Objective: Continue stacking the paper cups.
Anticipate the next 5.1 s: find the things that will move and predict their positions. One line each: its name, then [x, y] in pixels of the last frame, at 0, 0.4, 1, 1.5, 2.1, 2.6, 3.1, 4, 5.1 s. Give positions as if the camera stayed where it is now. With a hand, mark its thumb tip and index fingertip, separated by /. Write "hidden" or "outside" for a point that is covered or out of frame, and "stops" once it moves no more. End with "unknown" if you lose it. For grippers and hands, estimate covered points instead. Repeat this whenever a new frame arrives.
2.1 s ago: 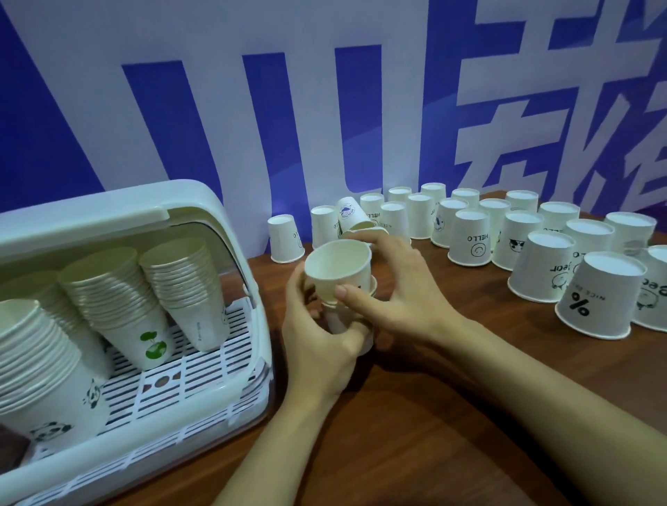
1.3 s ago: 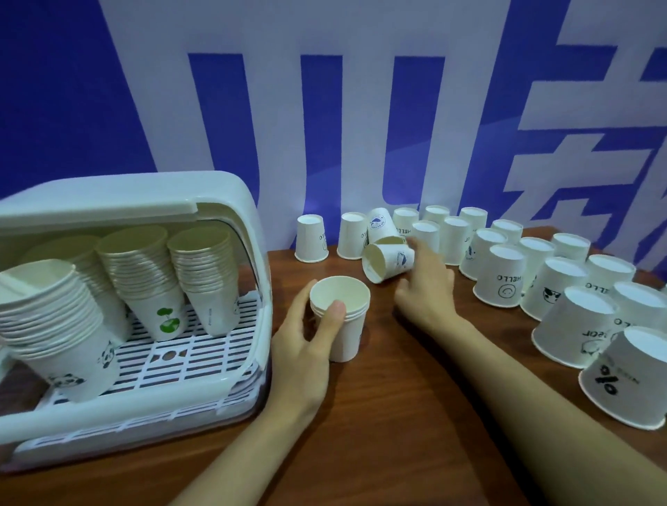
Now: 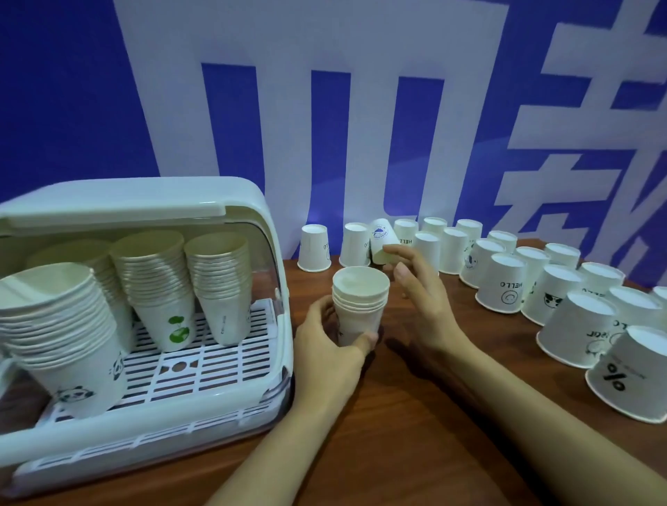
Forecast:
paper cup with blue logo: [384, 239] [385, 240] [385, 251] [386, 251] [380, 210] [356, 270] [355, 285] [363, 281] hidden
HELLO smiley paper cup: [354, 244] [354, 244] [354, 244] [354, 244] [354, 244] [354, 244] [354, 244] [377, 218] [357, 277]
left hand: [374, 332]/[342, 294] [363, 322]/[327, 292] [373, 324]/[338, 290] [379, 326]/[345, 292] [378, 325]/[346, 291] [375, 325]/[344, 293] [368, 323]/[332, 292] [374, 318]/[338, 290] [369, 322]/[335, 294]
right hand: [394, 265]/[385, 250] [388, 262]/[382, 258] [384, 269]/[382, 249] [362, 279]/[363, 280] [399, 200]/[403, 180] [367, 266]/[365, 260] [354, 244]/[359, 242] [378, 220]/[393, 212] [362, 280]/[363, 269]

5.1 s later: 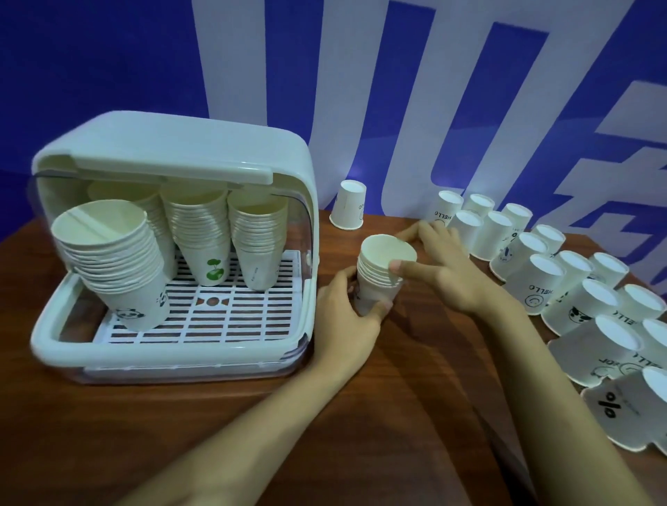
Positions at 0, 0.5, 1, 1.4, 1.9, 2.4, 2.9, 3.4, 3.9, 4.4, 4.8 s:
stack of white paper cups: [380, 274] [374, 277] [378, 273] [374, 282] [381, 272] [391, 279] [394, 280] [406, 291] [408, 287] stops
HELLO smiley paper cup: [348, 204] [349, 209] [401, 175] [378, 222] [385, 252] [395, 258] [399, 259] hidden hidden hidden hidden
HELLO smiley paper cup: [534, 284] [534, 284] [534, 284] [534, 284] [534, 284] [534, 284] [533, 281] [458, 232] [483, 197] [436, 241] [417, 237]
left hand: [388, 301]/[362, 267] [383, 301]/[353, 268] [389, 296]/[357, 261] [389, 300]/[358, 266] [393, 304]/[362, 266] [391, 289]/[371, 251] [394, 293]/[375, 254] [405, 298]/[386, 255] [404, 298]/[387, 256] [402, 302]/[389, 260] [404, 302]/[394, 259]
right hand: [391, 266]/[395, 250] [346, 207]/[367, 193] [399, 192]/[425, 182] [388, 246]/[394, 223] [415, 234]/[405, 221] [447, 242]/[433, 239] [521, 276]/[545, 272] [466, 233]/[499, 190] [464, 247]/[484, 228] [454, 242]/[467, 237] [428, 227]/[433, 244]

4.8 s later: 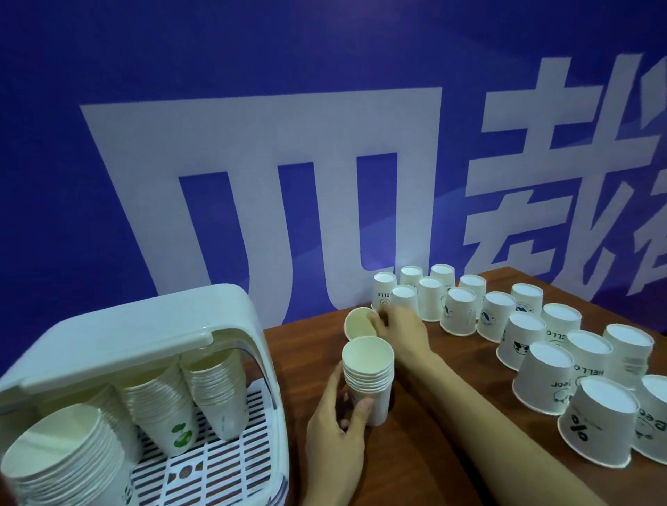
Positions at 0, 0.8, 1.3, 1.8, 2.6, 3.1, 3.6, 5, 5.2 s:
stack of white paper cups: [369, 379] [367, 387] [369, 373] [355, 379] [353, 378] [354, 378] [358, 386] [435, 412] [437, 412]
HELLO smiley paper cup: [364, 324] [358, 329] [368, 349] [354, 362] [353, 359] [353, 358] hidden hidden hidden
paper cup with percent sign: [403, 299] [403, 299] [403, 299] [403, 299] [403, 316] [353, 298] [358, 349] [435, 387] [437, 388]
paper cup with percent sign: [599, 420] [599, 420] [599, 420] [599, 420] [599, 420] [599, 420] [599, 420] [559, 405] [532, 387]
left hand: [368, 395]/[345, 358] [364, 394]/[337, 358] [370, 398]/[351, 368] [380, 408]/[344, 366] [378, 402]/[341, 363] [379, 402]/[342, 363] [383, 405]/[344, 358] [460, 454]/[420, 385] [456, 454]/[425, 390]
right hand: [371, 312]/[380, 325] [375, 298]/[386, 314] [359, 336]/[372, 322] [337, 355]/[379, 357] [400, 327]/[416, 300] [358, 323]/[370, 292] [365, 353]/[367, 308] [566, 427]/[554, 392] [541, 387]/[556, 367]

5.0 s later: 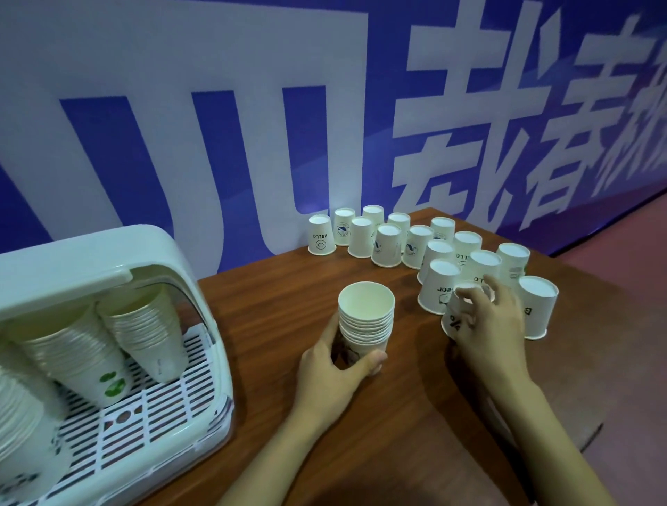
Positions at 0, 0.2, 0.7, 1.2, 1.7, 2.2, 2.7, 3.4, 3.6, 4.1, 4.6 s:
paper cup with percent sign: [464, 311] [444, 296] [378, 278] [397, 285] [369, 283] [366, 285] [371, 301] [372, 302] [372, 302] hidden hidden
Bear paper cup: [439, 286] [439, 286] [439, 286] [439, 286] [439, 286] [439, 286] [439, 286] [441, 303] [438, 289] [355, 267] [362, 273]
left hand: [386, 352]/[353, 305] [383, 354]/[357, 308] [378, 355]/[358, 316] [387, 356]/[360, 317] [390, 355]/[367, 317] [386, 357]/[368, 322] [386, 360]/[368, 320] [391, 357]/[360, 312] [390, 357]/[361, 312] [385, 360]/[368, 335] [386, 357]/[369, 325]
right hand: [467, 323]/[460, 298] [449, 292]/[460, 274] [381, 275]/[390, 251] [390, 281]/[399, 234] [369, 315]/[400, 260] [383, 282]/[390, 260] [363, 296]/[368, 284] [424, 300]/[442, 277] [419, 285]/[448, 257] [359, 298]/[369, 276] [357, 268]/[371, 227]

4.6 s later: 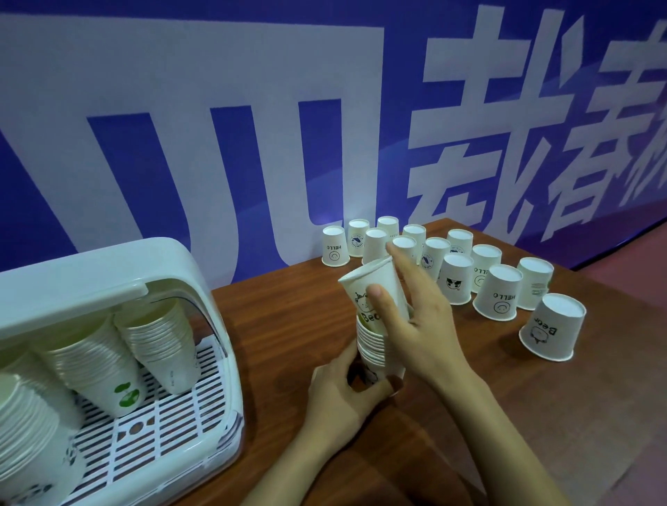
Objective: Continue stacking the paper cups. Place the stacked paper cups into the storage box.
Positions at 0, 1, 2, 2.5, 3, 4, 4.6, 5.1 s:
stack of white paper cups: [379, 347] [385, 338] [382, 349] [380, 346] [377, 332] [192, 361] [100, 403] [98, 404]
Bear paper cup: [375, 295] [389, 319] hidden hidden hidden hidden hidden hidden
Bear paper cup: [553, 327] [553, 327] [377, 293] [373, 292] [376, 305] [175, 375] [60, 387] [60, 387]
left hand: [400, 377]/[382, 342] [403, 378]/[377, 332] [395, 377]/[379, 347] [399, 379]/[379, 355] [392, 371]/[378, 338] [221, 421]/[146, 352] [55, 482]/[18, 460] [105, 466]/[106, 459]
right hand: [370, 285]/[385, 242] [488, 300]/[515, 276] [374, 306]/[404, 293] [375, 291]/[400, 239] [388, 310]/[390, 277] [196, 425]/[207, 341] [67, 438]/[108, 379] [143, 409]/[168, 377]

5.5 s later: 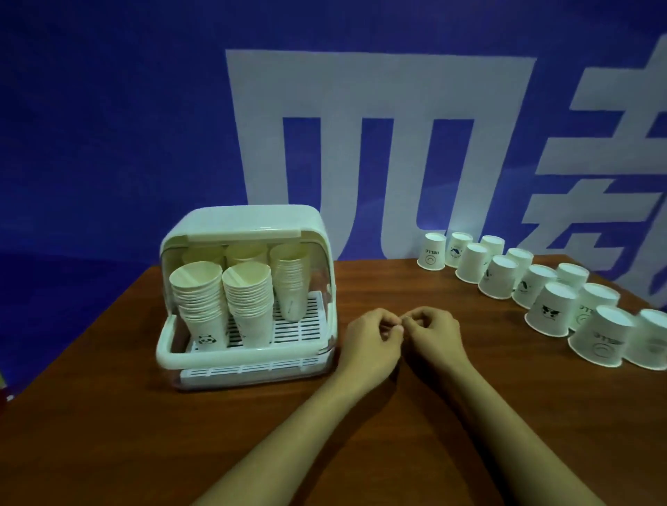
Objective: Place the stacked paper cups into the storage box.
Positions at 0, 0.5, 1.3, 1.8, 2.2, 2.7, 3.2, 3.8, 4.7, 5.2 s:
HELLO smiley paper cup: [432, 251] [432, 251] [433, 251] [438, 318] [443, 336] [436, 330] [437, 350] hidden hidden hidden
panda paper cup: [551, 309] [551, 309] [551, 309] [557, 314] [561, 318] [465, 291] [440, 325] [434, 332] [439, 334] [440, 353]
HELLO smiley paper cup: [602, 336] [602, 336] [602, 336] [602, 336] [602, 336] [602, 336] [602, 336] [602, 336] [501, 279] [444, 321]
left hand: [398, 324]/[403, 325] [445, 269]/[416, 262] [448, 253]/[419, 246] [451, 329]/[429, 300] [462, 347]/[436, 315] [454, 343]/[431, 313] [439, 332]/[429, 299] [430, 306]/[430, 299] [440, 330]/[420, 294] [430, 328]/[421, 295]
right hand: [406, 322]/[400, 328] [467, 305]/[458, 303] [466, 300]/[459, 297] [522, 288]/[540, 275] [543, 321]/[560, 296] [458, 285]/[476, 256] [428, 324]/[442, 291] [473, 287]/[468, 291] [495, 276]/[536, 256] [436, 329]/[450, 278]

